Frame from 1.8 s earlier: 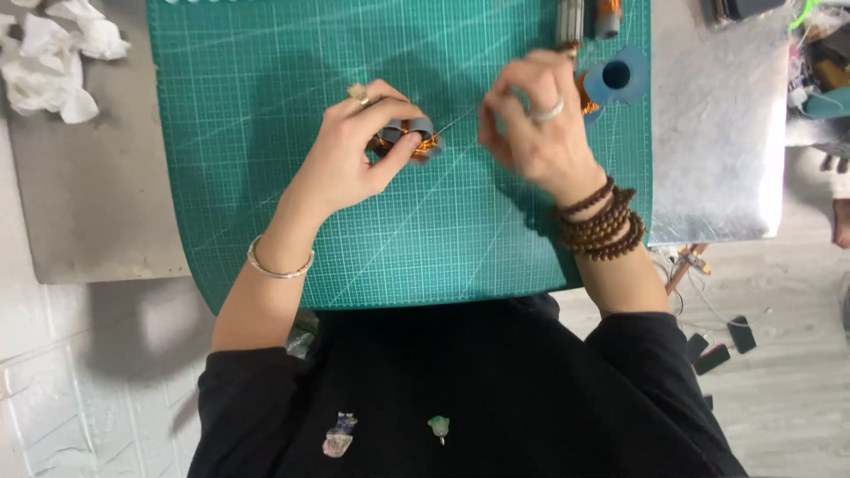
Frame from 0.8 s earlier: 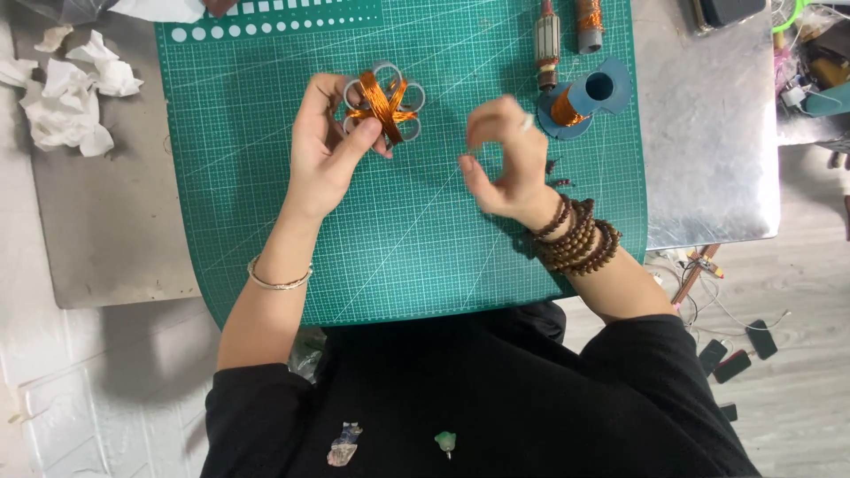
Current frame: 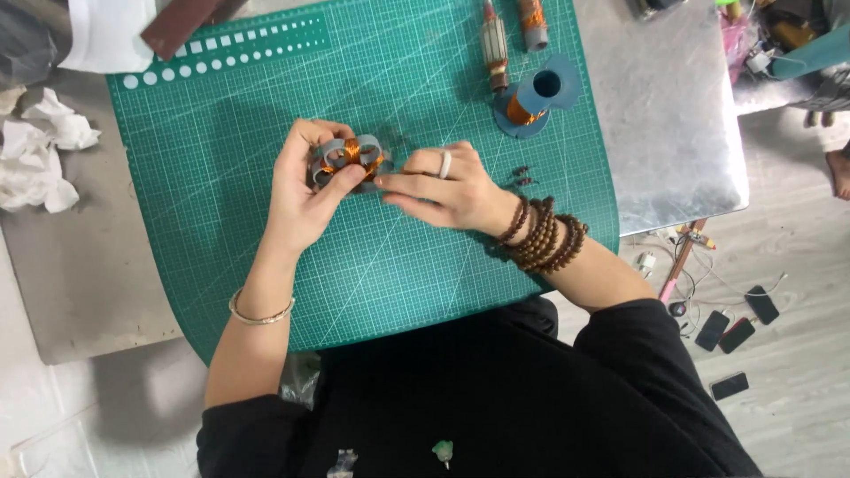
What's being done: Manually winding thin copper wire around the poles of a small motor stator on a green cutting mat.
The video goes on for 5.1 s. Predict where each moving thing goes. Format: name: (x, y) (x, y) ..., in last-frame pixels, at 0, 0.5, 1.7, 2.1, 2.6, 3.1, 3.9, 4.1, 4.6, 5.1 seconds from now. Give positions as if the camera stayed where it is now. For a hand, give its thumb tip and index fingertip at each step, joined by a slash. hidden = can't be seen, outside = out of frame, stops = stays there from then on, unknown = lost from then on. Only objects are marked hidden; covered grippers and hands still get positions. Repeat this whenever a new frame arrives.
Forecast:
grey ring stator with copper windings: (348, 162) (319, 138) (368, 151) (376, 169) (306, 121) (260, 108) (400, 189) (393, 183) (393, 190) (376, 156)
left hand: (362, 161)/(332, 158) (300, 141)/(293, 137) (369, 161)/(360, 146) (384, 173)/(381, 155) (295, 124)/(288, 115) (241, 123)/(240, 109) (408, 198)/(404, 176) (403, 194)/(393, 174) (401, 201)/(393, 181) (370, 168)/(353, 152)
right hand: (385, 194)/(376, 185) (380, 195)/(385, 206) (399, 158)/(393, 167) (421, 125)/(415, 140) (409, 164)/(412, 178) (401, 196)/(395, 206) (442, 105)/(431, 125) (439, 99)/(433, 119) (429, 103)/(422, 121) (404, 135)/(389, 146)

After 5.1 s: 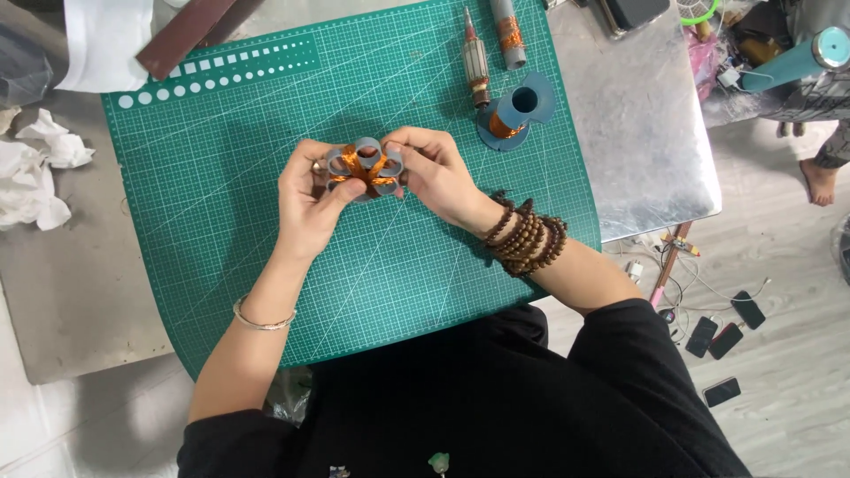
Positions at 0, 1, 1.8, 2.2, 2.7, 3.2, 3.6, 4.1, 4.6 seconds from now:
grey ring stator with copper windings: (364, 167) (352, 173) (357, 174) (355, 163) (355, 153) (359, 162) (353, 155) (354, 154) (332, 143)
left hand: (359, 180)/(342, 164) (353, 181)/(336, 160) (356, 188)/(332, 153) (346, 168)/(333, 133) (345, 164)/(324, 132) (371, 177)/(347, 141) (364, 174)/(343, 143) (365, 169)/(342, 149) (348, 157)/(321, 146)
right hand: (391, 147)/(376, 158) (494, 169)/(465, 150) (396, 174)/(388, 182) (397, 166)/(388, 169) (400, 170)/(389, 158) (391, 165)/(393, 156) (397, 162)/(387, 164) (402, 150)/(394, 163) (412, 151)/(407, 157)

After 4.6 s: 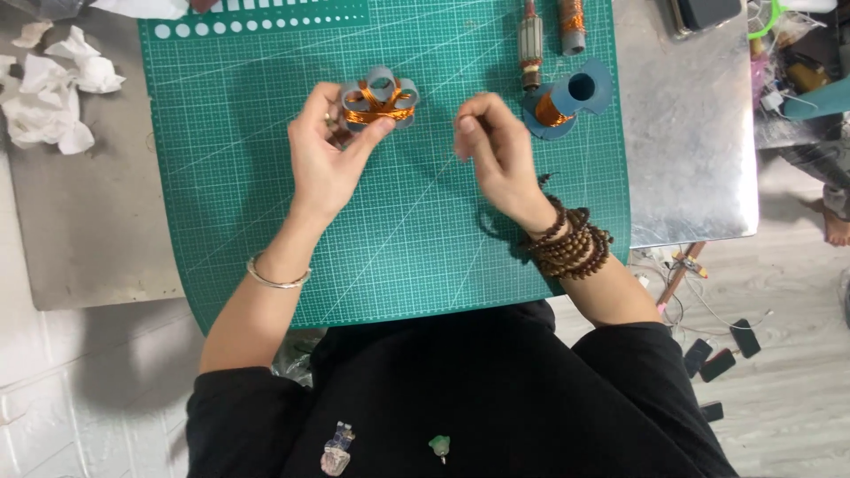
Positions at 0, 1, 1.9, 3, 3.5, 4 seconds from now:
grey ring stator with copper windings: (379, 101) (403, 124) (398, 117) (385, 109) (396, 128) (403, 122)
left hand: (393, 118)/(366, 103) (411, 149)/(387, 123) (408, 138)/(382, 120) (395, 131)/(369, 112) (408, 145)/(384, 128) (413, 140)/(383, 135)
right hand: (462, 121)/(455, 126) (441, 138)/(431, 149) (441, 142)/(438, 144) (451, 138)/(450, 120) (439, 150)/(421, 146) (422, 145)/(445, 153)

